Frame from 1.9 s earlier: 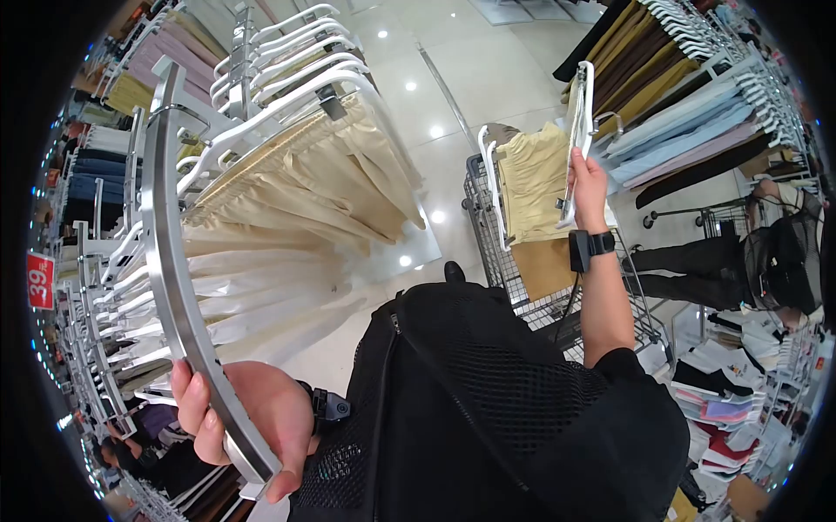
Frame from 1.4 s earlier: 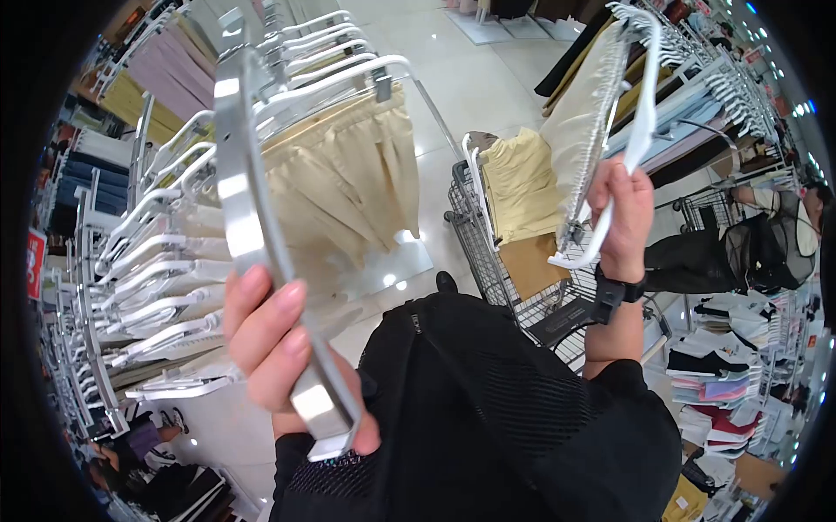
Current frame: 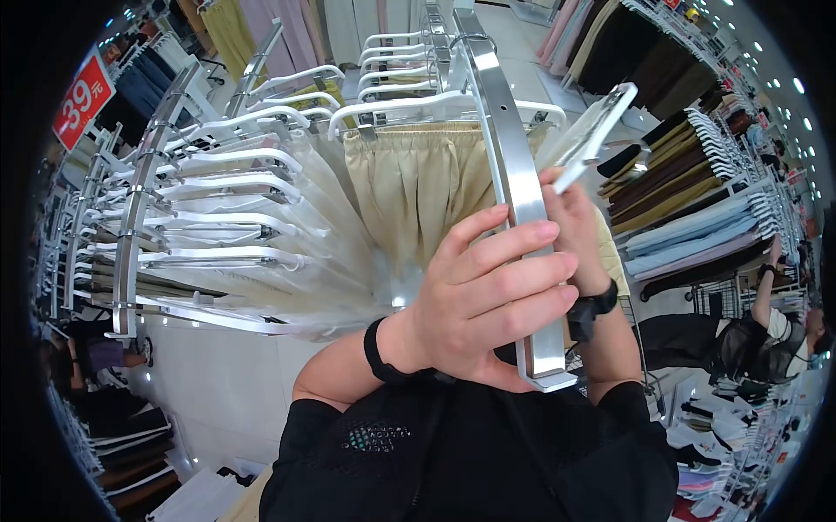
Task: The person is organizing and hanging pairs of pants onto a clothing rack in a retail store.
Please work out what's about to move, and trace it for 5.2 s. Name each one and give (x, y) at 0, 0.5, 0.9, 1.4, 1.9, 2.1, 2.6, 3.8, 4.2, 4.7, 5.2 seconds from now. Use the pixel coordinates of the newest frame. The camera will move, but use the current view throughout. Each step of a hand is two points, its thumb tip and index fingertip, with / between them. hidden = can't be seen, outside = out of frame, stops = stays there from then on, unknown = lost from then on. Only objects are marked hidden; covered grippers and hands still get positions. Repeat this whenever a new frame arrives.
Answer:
white shorts on a clip hanger: (564, 154) (445, 206) (434, 174) (436, 179) (424, 197) (426, 197) (420, 228) stops
right hand: (543, 182)/(536, 178) (460, 157)/(455, 148) (453, 107)/(444, 102) (444, 98)/(440, 105) (427, 118)/(425, 121) (429, 121)/(429, 122) (424, 172)/(418, 170) (466, 269)/(465, 256) (557, 286)/(557, 284) (544, 275)/(547, 270) (540, 259)/(538, 254)

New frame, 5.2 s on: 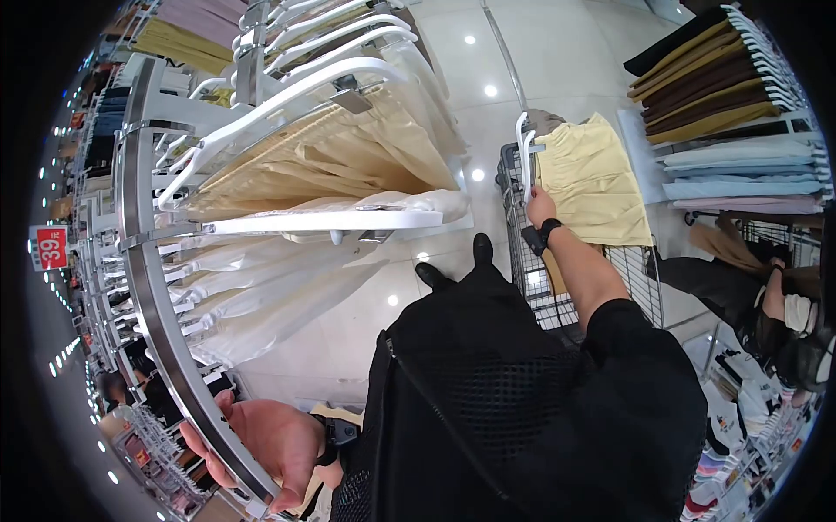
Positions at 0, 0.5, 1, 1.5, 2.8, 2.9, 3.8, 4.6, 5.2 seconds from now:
yellow shorts on a clip hanger: (590, 180) (590, 180) (620, 197) hidden (359, 354) (346, 343) (317, 379) (283, 332) (347, 268)
left hand: (277, 513)/(197, 456) (279, 507)/(201, 460) (286, 495)/(213, 448) (295, 490)/(220, 464) (295, 475)/(223, 470) (294, 473)/(219, 468) (292, 366)/(281, 343) (361, 342)/(361, 345) (361, 337)/(359, 335)
right hand: (530, 199)/(530, 191) (523, 204)/(534, 198) (653, 213)/(647, 217) unknown

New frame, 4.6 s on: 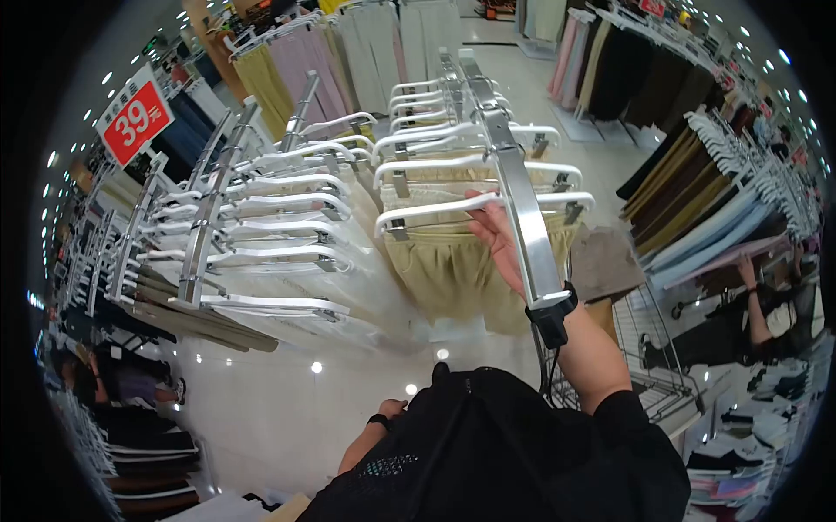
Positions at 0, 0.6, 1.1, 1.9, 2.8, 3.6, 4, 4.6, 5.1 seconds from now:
taupe shorts on a clip hanger: (604, 261) (604, 261) (604, 261) (604, 261) (597, 255) (605, 250) (620, 227) (712, 193) (701, 293)
left hand: (410, 402)/(406, 409) (414, 394)/(408, 397) (433, 371)/(431, 376) (419, 368)/(416, 369) (436, 387)/(434, 392) (442, 375)/(440, 381) (421, 370)/(419, 375) (406, 394)/(403, 400) (391, 392)/(390, 396)
right hand: (495, 209)/(483, 194) (559, 330)/(553, 326) (582, 334)/(578, 330) (560, 305)/(560, 302) (552, 265)/(554, 271) (574, 259)/(572, 268) (650, 208)/(640, 214) unknown

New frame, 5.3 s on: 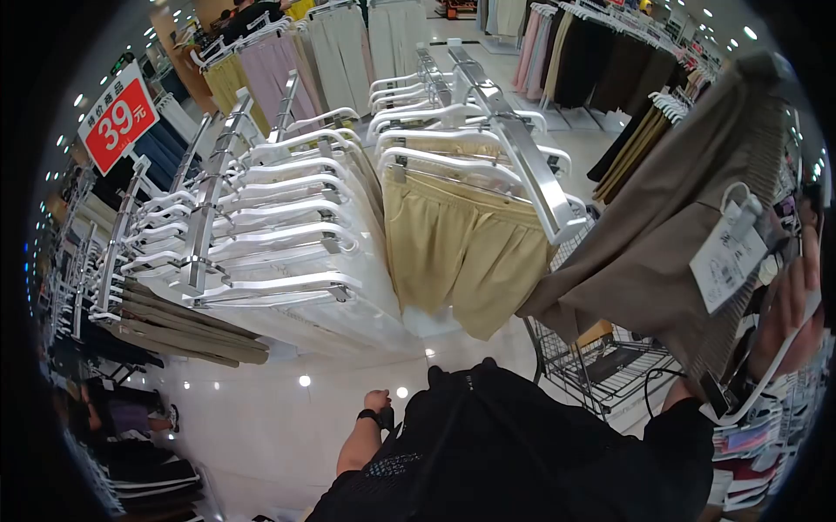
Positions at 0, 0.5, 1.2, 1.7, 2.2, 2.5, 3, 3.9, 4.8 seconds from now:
taupe shorts on a clip hanger: (686, 241) (591, 265) (484, 260) (461, 256) (484, 263) stops
metal shopping cart: (594, 346) (594, 346) (594, 346) (594, 346) (594, 346) (594, 346) (609, 300) (604, 312) (628, 319)
left hand: (387, 390)/(389, 394) (409, 404)/(409, 409) (413, 405)/(412, 412) (415, 413)/(411, 419) (411, 400)/(410, 410) (410, 404)/(407, 413) (417, 371)/(416, 381) (415, 384)/(414, 390) (439, 396)/(435, 400)

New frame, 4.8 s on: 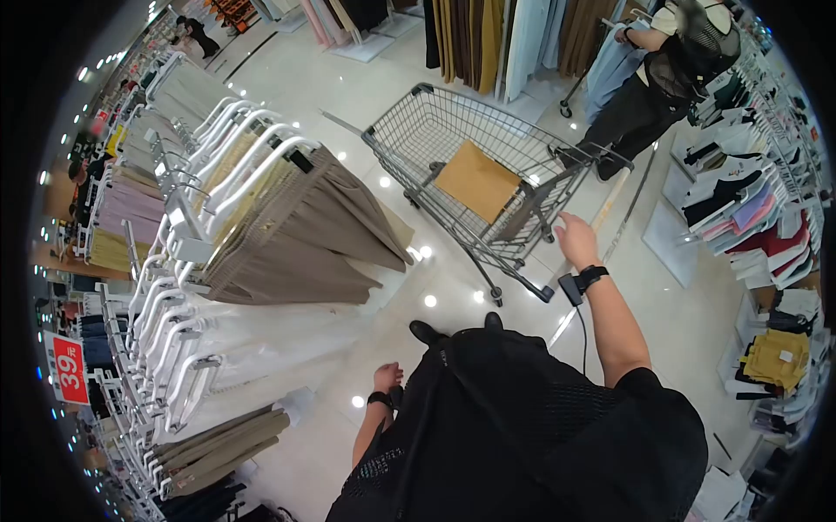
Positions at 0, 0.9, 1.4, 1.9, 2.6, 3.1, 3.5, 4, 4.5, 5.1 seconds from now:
metal shopping cart: (481, 185) (451, 121) (394, 79) (394, 33) (349, 20) (307, 32) (282, 34) (263, 38) (232, 63) (192, 106)
left hand: (396, 360)/(398, 364) (508, 229)/(496, 225) (463, 163)/(445, 174) (410, 120)/(403, 137) (369, 97)/(367, 113) (352, 80)/(351, 92) (332, 70)/(334, 81) (311, 71)/(315, 81) (286, 78)/(291, 85) (241, 113)/(245, 119)
right hand: (558, 227)/(559, 216) (505, 189)/(507, 192) (454, 150)/(454, 142) (471, 68)/(476, 71) (412, 45)/(417, 49) (378, 35)/(381, 37) (346, 31)/(348, 33) (312, 38)/(314, 40) (278, 56)/(280, 58) (236, 91)/(239, 92)

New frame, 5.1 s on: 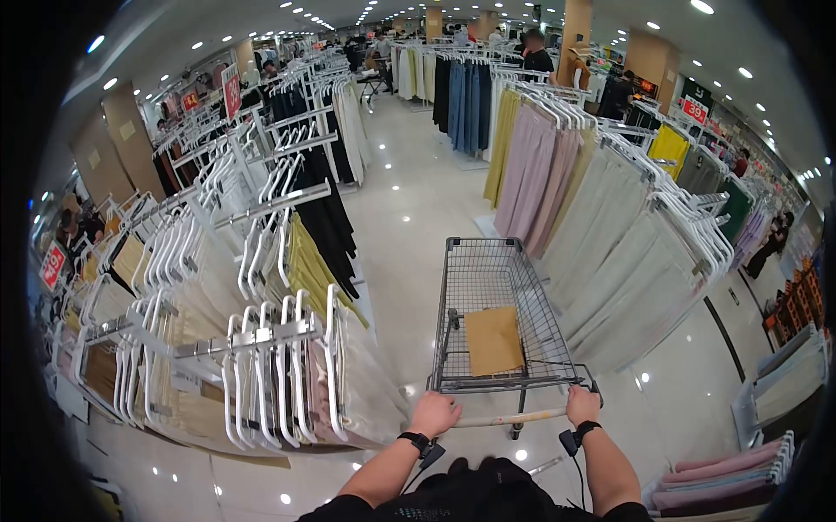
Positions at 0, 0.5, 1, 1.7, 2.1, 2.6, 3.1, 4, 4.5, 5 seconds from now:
metal shopping cart: (494, 326) (484, 269) (474, 225) (443, 188) (431, 173) (427, 151) (417, 142) (389, 138) (373, 133) (362, 129)
left hand: (460, 407)/(448, 409) (465, 342)/(458, 349) (457, 286)/(452, 296) (432, 226)/(427, 234) (426, 204)/(424, 211) (420, 184)/(417, 191) (413, 175)/(411, 182) (409, 160)/(408, 165) (396, 150)/(394, 154) (380, 149)/(379, 153)
right hand: (571, 390)/(572, 393) (558, 309)/(560, 315) (534, 256)/(535, 262) (502, 208)/(506, 213) (492, 190)/(495, 194) (471, 163)/(474, 167) (457, 149)/(459, 152) (437, 138)/(439, 142) (416, 132)/(418, 135) (385, 128)/(384, 129)

